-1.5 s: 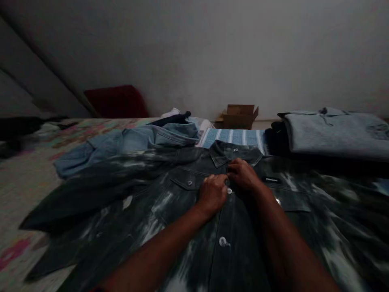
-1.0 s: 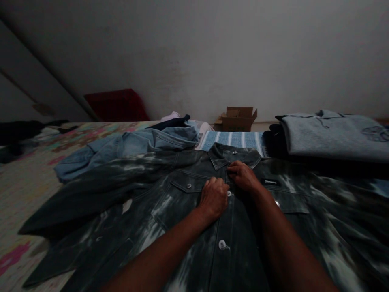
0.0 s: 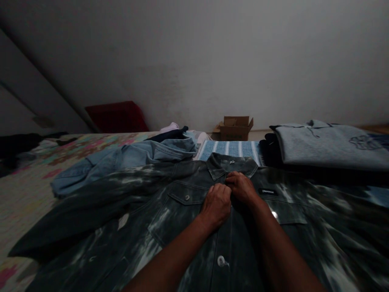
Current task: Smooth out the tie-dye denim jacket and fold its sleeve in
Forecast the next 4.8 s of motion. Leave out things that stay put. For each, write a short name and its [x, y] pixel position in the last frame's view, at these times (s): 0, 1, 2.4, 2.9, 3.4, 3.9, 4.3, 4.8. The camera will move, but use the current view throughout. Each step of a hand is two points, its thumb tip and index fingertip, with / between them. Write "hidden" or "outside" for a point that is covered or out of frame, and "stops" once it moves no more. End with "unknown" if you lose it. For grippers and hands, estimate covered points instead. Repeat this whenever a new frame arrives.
left hand: [227, 196]/[229, 197] [228, 189]/[232, 183] [229, 189]/[232, 183] [234, 190]/[234, 182] [234, 191]/[233, 182] [234, 191]/[233, 181] [236, 194]/[234, 181] [237, 195]/[233, 181]
right hand: [228, 184]/[224, 186] [250, 166]/[247, 162] [245, 167]/[244, 165] [244, 168]/[243, 165] [244, 168]/[244, 166] [243, 169]/[242, 167] [243, 169]/[242, 167] [241, 170]/[240, 170]

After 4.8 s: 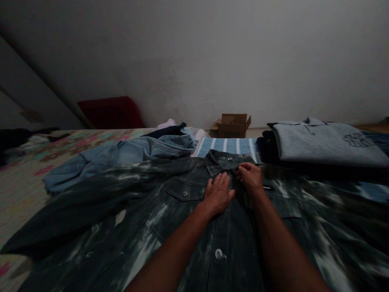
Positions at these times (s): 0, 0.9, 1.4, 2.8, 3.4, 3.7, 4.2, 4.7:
dark tie-dye denim jacket: [215, 234] [216, 232] [216, 228] [216, 231] [217, 237] [219, 236] [220, 242] [219, 240]
left hand: [234, 191]/[231, 178] [225, 184]/[230, 179] [224, 182]/[229, 176] [224, 181]/[228, 174] [224, 179]/[229, 177] [246, 189]/[249, 185] [273, 207]/[263, 188] [276, 211]/[264, 190]
right hand: [239, 167]/[238, 167] [239, 170]/[236, 168] [243, 179]/[241, 174] [249, 180]/[254, 170] [271, 203]/[273, 190] [264, 236]/[267, 209] [288, 251]/[291, 219] [295, 263]/[298, 230]

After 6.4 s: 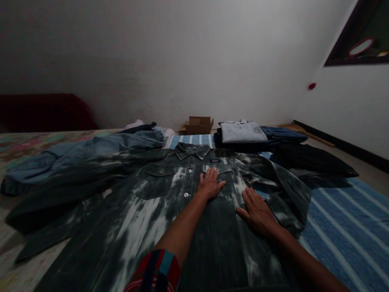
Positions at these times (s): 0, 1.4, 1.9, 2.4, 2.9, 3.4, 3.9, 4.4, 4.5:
right hand: [236, 209]/[242, 193] [231, 223]/[237, 203] [231, 224]/[237, 202] [235, 225]/[242, 203] [241, 239]/[241, 217] [239, 260]/[238, 229] [285, 239]/[284, 244] [278, 250]/[275, 244] [270, 252]/[265, 240]

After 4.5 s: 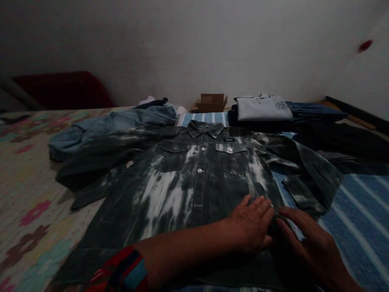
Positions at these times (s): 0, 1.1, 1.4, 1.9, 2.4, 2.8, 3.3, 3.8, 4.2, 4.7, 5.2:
left hand: [278, 242]/[273, 211] [228, 221]/[218, 192] [225, 226]/[216, 193] [219, 213]/[214, 189] [229, 206]/[220, 180] [230, 212]/[220, 182] [225, 220]/[216, 186] [223, 222]/[213, 190] [201, 206]/[198, 185] [177, 197]/[173, 181] [172, 194]/[172, 180]
right hand: [281, 226]/[276, 216] [231, 211]/[232, 191] [226, 220]/[228, 195] [224, 220]/[228, 194] [225, 222]/[227, 196] [225, 222]/[227, 196] [226, 221]/[228, 196] [227, 222]/[228, 197] [223, 219]/[224, 195] [175, 216]/[182, 190] [175, 218]/[175, 195]

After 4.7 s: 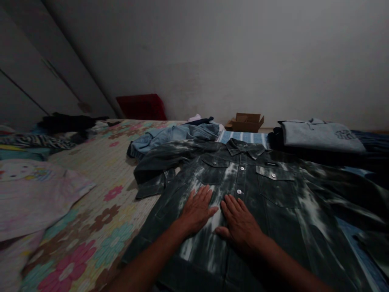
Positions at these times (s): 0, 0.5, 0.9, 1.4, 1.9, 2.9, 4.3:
left hand: [216, 208]/[211, 192] [211, 204]/[210, 190] [208, 200]/[204, 187] [205, 197]/[202, 187] [230, 170]/[228, 163] [234, 170]/[233, 164] [234, 175]/[234, 167]
right hand: [214, 229]/[220, 203] [215, 231]/[214, 206] [215, 232]/[212, 208] stops

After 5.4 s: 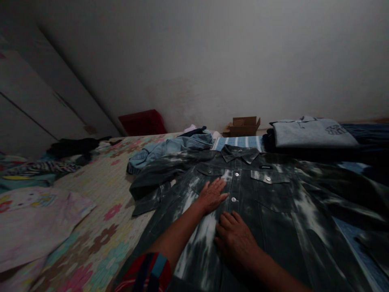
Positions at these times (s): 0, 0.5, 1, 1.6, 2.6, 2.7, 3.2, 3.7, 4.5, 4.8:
left hand: [227, 195]/[227, 183] [229, 199]/[229, 188] [229, 208]/[227, 194] [229, 213]/[230, 199] [216, 218]/[218, 204] [217, 218]/[219, 203] [208, 224]/[206, 207] [203, 208]/[200, 194] [196, 195]/[185, 185] [194, 195]/[183, 185]
right hand: [215, 239]/[216, 231] [218, 235]/[215, 232] [220, 234]/[216, 233] [222, 233]/[220, 241] [216, 217]/[215, 204] [215, 214]/[215, 202] [209, 233]/[217, 205] unknown

